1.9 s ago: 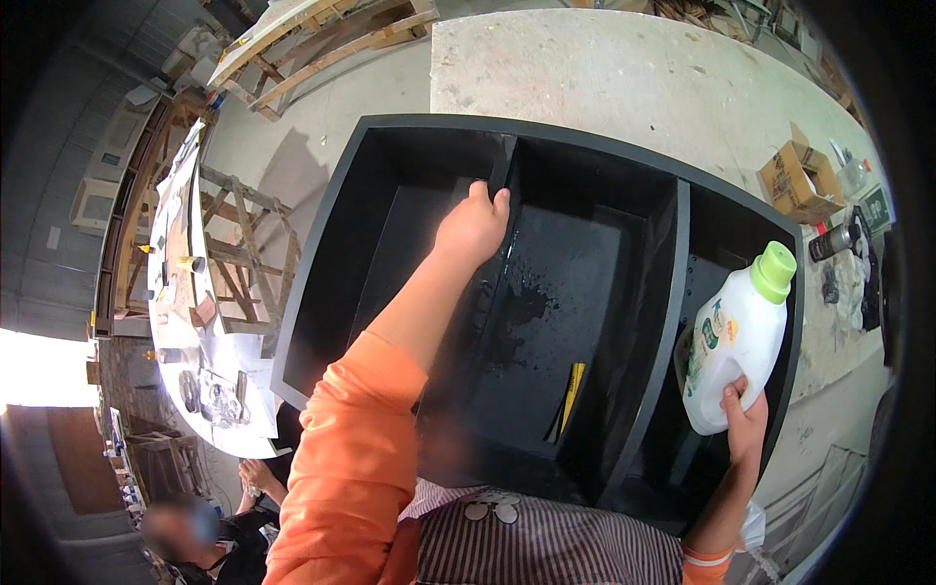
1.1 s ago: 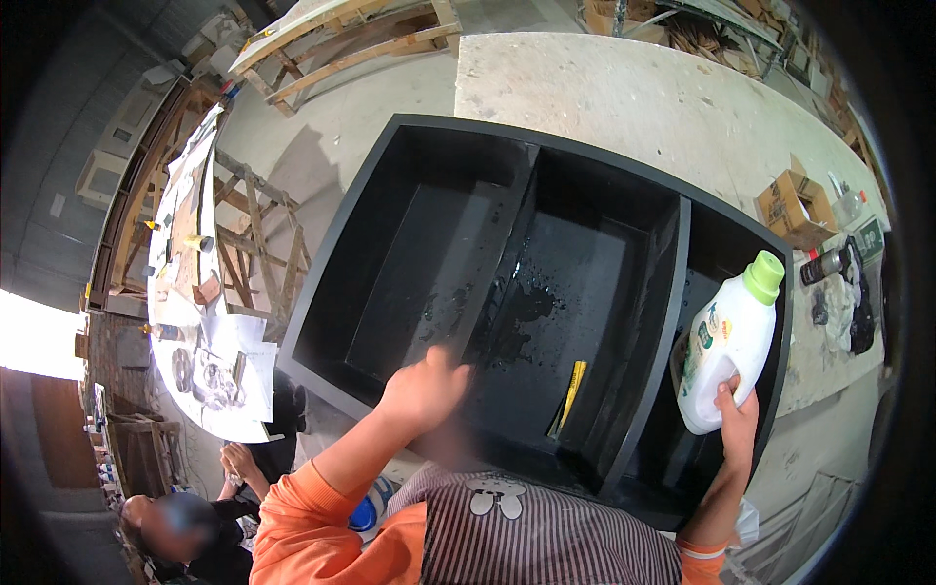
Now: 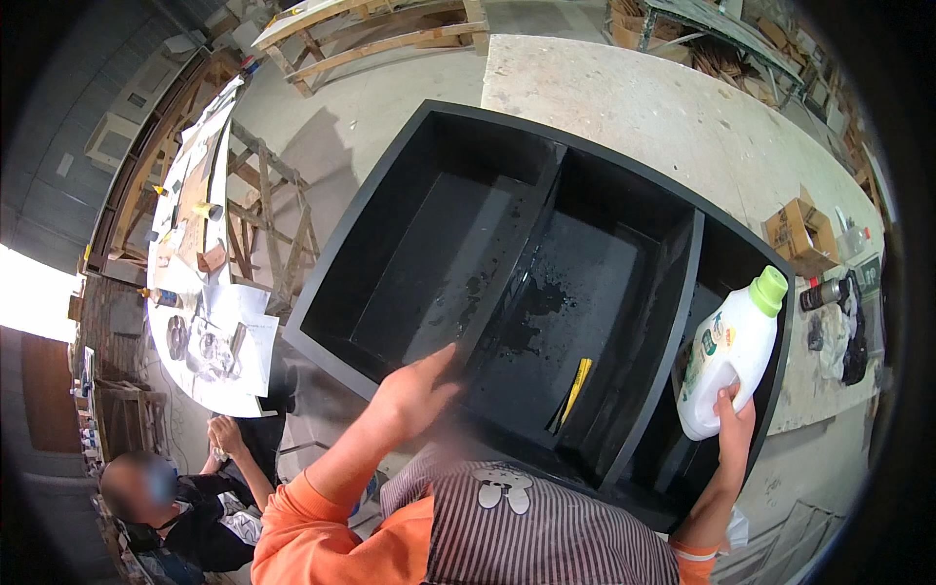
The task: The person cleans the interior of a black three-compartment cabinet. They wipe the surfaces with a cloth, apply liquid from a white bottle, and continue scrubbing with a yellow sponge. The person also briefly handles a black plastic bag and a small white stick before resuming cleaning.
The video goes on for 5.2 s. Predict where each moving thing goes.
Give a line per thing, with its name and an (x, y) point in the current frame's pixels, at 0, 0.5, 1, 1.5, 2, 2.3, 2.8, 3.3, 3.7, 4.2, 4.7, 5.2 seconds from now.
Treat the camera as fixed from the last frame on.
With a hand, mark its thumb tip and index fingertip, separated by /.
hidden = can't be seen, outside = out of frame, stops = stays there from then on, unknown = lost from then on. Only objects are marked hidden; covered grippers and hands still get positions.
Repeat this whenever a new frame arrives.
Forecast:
white bottle with green cap: (728, 355) (728, 356) (729, 356) (722, 354) (720, 352) (722, 346) (725, 342) (717, 340) stops
narrow yellow sponge strip: (575, 392) (575, 392) (575, 392) (575, 392) (563, 389) (564, 382) (477, 400) (483, 440) (454, 457) (472, 341) (491, 306) (496, 297)
left hand: (451, 388)/(446, 344) (471, 394)/(453, 345) (538, 332)/(514, 273) (597, 388)/(581, 365) (579, 378)/(577, 363) (596, 356)/(583, 345) (508, 357)/(501, 325) (464, 371)/(478, 370) (444, 391)/(459, 387) (481, 316)/(481, 297) (499, 290)/(495, 267) (488, 315)/(496, 282)
right hand: (723, 391)/(726, 391) (723, 393)/(725, 393) (722, 394)/(725, 391) (713, 394)/(718, 391) (709, 392)/(716, 387) (717, 383)/(721, 380) (721, 373)/(724, 372) (708, 378)/(715, 367) (703, 378)/(710, 373) (718, 375)/(722, 370) (714, 379)/(719, 372) (706, 384)/(715, 372)

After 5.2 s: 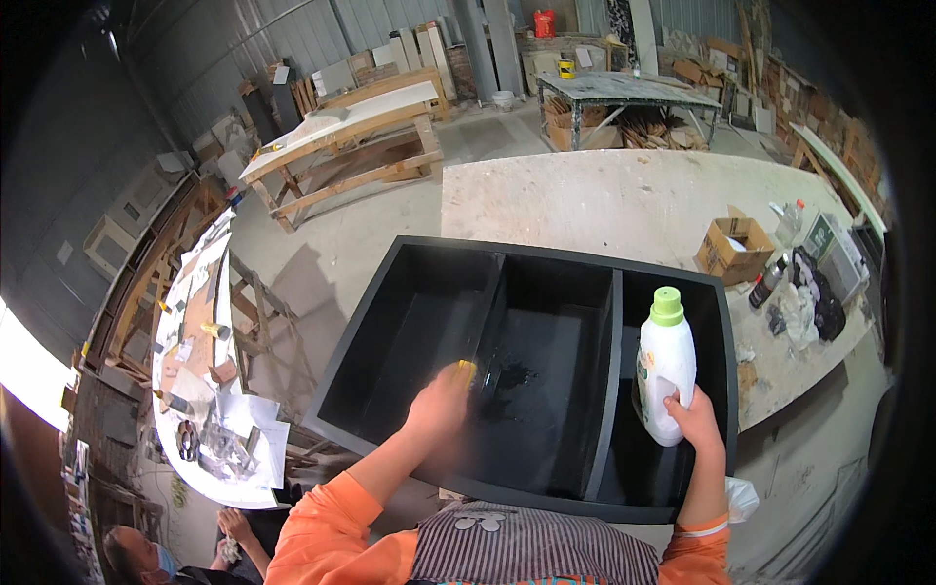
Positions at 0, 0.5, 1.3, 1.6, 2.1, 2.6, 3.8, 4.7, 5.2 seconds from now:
white bottle with green cap: (665, 367) (664, 370) (676, 373) (681, 370) (692, 359) (596, 318) (556, 288) (681, 353) (671, 378)
narrow yellow sponge strip: (464, 374) hidden hidden hidden (484, 359) (476, 387) hidden (488, 316) (455, 401)
left hand: (463, 395)/(465, 369) (478, 409)/(474, 362) (478, 431)/(475, 400) (493, 374)/(494, 350) (493, 395)/(490, 372) (488, 422)/(486, 405) (494, 409)/(493, 380) (503, 355)/(498, 317) (463, 442)/(464, 401)
right hand: (667, 403)/(673, 391) (666, 406)/(672, 393) (678, 398)/(682, 393) (682, 400)/(685, 392) (724, 367)/(724, 377) (625, 358)/(622, 327) (585, 361)/(566, 337) (698, 383)/(701, 371) (680, 395)/(685, 387)

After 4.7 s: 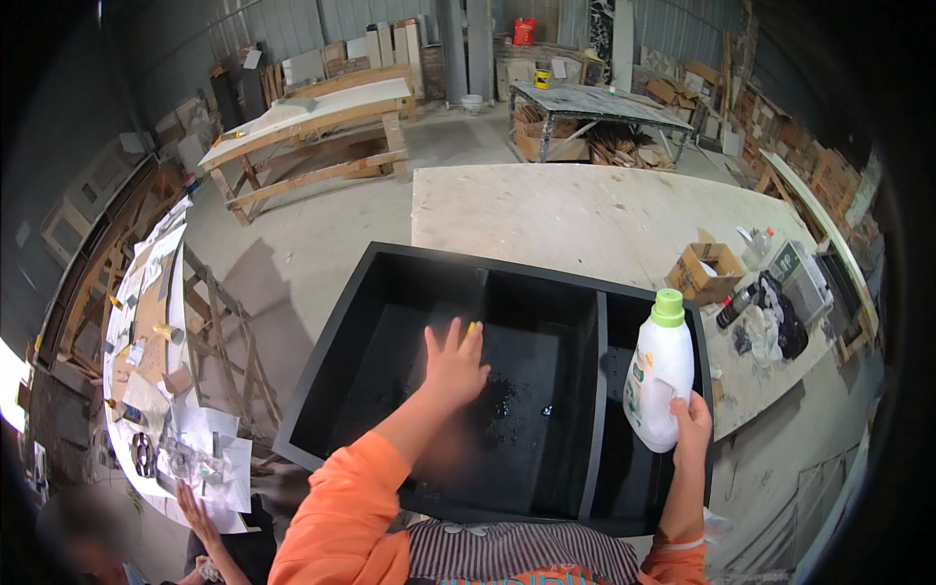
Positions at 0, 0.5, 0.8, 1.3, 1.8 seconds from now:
white bottle with green cap: (660, 373) (649, 396) stops
narrow yellow sponge strip: (471, 333) (436, 422) (462, 320) (461, 326) (458, 334)
left hand: (483, 373)/(479, 334) (446, 463)/(445, 421) (471, 360)/(469, 324) (469, 368)/(466, 328) (466, 379)/(464, 337)
right hand: (676, 402)/(678, 389) (657, 412)/(661, 404) (658, 418)/(662, 412) stops

